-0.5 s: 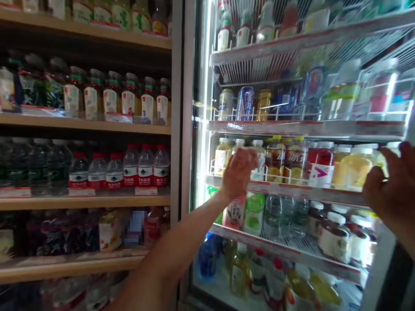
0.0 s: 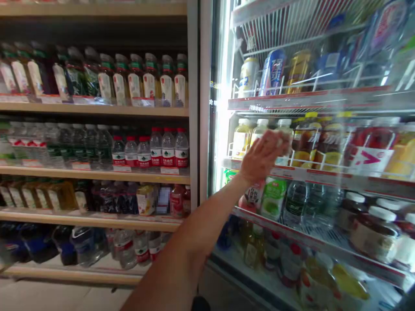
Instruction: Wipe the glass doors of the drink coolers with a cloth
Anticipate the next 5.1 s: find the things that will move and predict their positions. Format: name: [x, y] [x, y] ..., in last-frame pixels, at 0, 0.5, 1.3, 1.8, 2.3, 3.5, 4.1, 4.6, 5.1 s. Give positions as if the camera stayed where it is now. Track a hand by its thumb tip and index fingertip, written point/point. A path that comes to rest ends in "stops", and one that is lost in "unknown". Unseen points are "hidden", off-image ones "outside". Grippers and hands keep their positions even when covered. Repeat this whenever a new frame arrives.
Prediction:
small crumpled beige cloth: [278, 143] [233, 131] [270, 149] [291, 136] [399, 133] [327, 161] [411, 183] outside [386, 171]
left hand: [267, 152]/[282, 140] [245, 146]/[248, 128] [265, 158]/[279, 145] [285, 154]/[292, 131] [255, 163]/[249, 140] [255, 162]/[250, 143] stops

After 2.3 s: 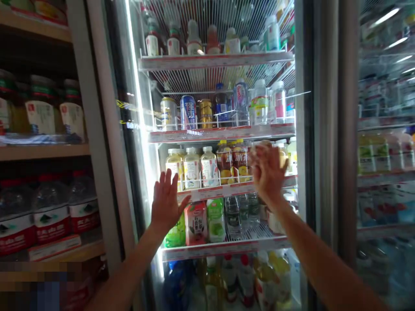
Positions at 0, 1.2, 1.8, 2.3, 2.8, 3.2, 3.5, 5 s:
small crumpled beige cloth: [263, 155] [239, 180] [277, 184] [295, 187] [266, 180] [269, 171] [293, 161] hidden
right hand: [256, 164]/[257, 150] [245, 193]/[240, 179] [266, 196]/[268, 181] [277, 197]/[287, 182] [255, 196]/[260, 181] [257, 185]/[263, 169] [272, 173]/[279, 157] unknown

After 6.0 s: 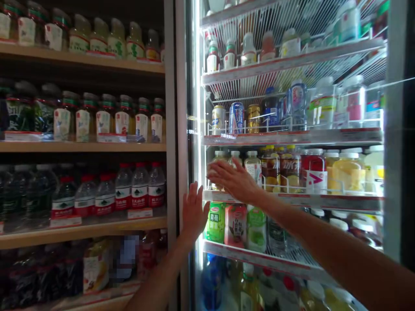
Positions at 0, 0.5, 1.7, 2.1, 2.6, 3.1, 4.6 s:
small crumpled beige cloth: [219, 171] [204, 171] [263, 201] [322, 197] [353, 203] [390, 210] [273, 214]
left hand: [207, 202]/[203, 186] [189, 204]/[186, 189] [232, 197]/[225, 179] [234, 197]/[226, 180] [235, 200]/[225, 183] [235, 200]/[228, 183] [263, 223]/[274, 211]
right hand: [222, 173]/[211, 164] [207, 180]/[195, 173] [276, 209]/[265, 198] [317, 214]/[316, 196] unknown

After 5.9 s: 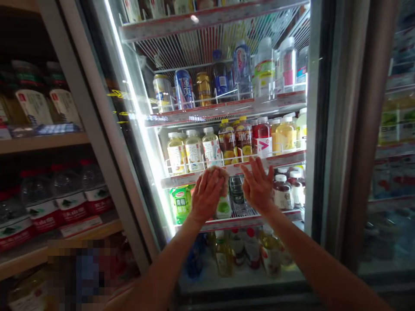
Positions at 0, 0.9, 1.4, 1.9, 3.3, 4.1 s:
small crumpled beige cloth: [217, 179] [203, 151] [144, 124] [156, 110] [172, 114] [180, 119]
left hand: [213, 188]/[218, 175] [200, 162]/[204, 147] [159, 134]/[152, 116] [170, 118]/[160, 99] [173, 125]/[170, 108] [177, 127]/[175, 111]
right hand: [243, 179]/[240, 163] [241, 148]/[241, 127] [243, 140]/[242, 120] [232, 127]/[230, 104] [235, 126]/[231, 106] [235, 127]/[232, 107]

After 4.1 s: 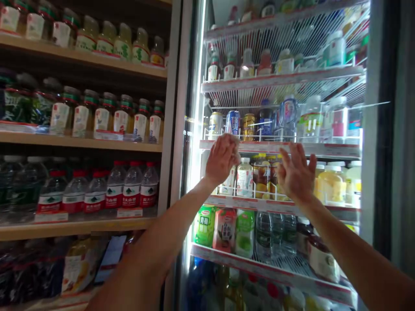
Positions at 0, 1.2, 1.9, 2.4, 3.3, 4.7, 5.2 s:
small crumpled beige cloth: [230, 149] hidden [338, 137] [303, 136] [315, 149] [259, 184] [288, 187]
left hand: [226, 155]/[228, 142] [193, 139]/[194, 133] [221, 146]/[217, 132] [222, 147]/[216, 133] [223, 150]/[216, 136] [233, 190]/[230, 172] [232, 192]/[230, 175]

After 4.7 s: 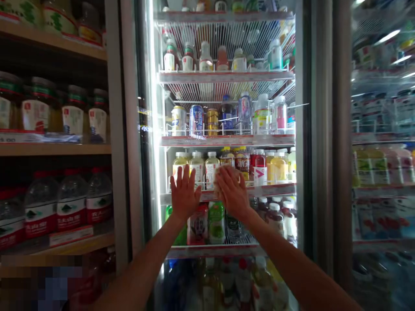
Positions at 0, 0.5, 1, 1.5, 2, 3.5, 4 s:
small crumpled beige cloth: [224, 176] [247, 175] [287, 183] [276, 190] [254, 206] [221, 163] [189, 210]
left hand: [201, 186]/[196, 169] [200, 188]/[197, 171] [199, 200]/[197, 184] [201, 204]/[197, 187] [206, 211]/[198, 193] [181, 206]/[179, 190] [169, 219]/[166, 203]
right hand: [231, 184]/[228, 168] [241, 188]/[240, 172] [267, 192]/[275, 176] [263, 200]/[270, 185] [260, 214]/[259, 200] [221, 178]/[213, 166] [195, 211]/[181, 205]

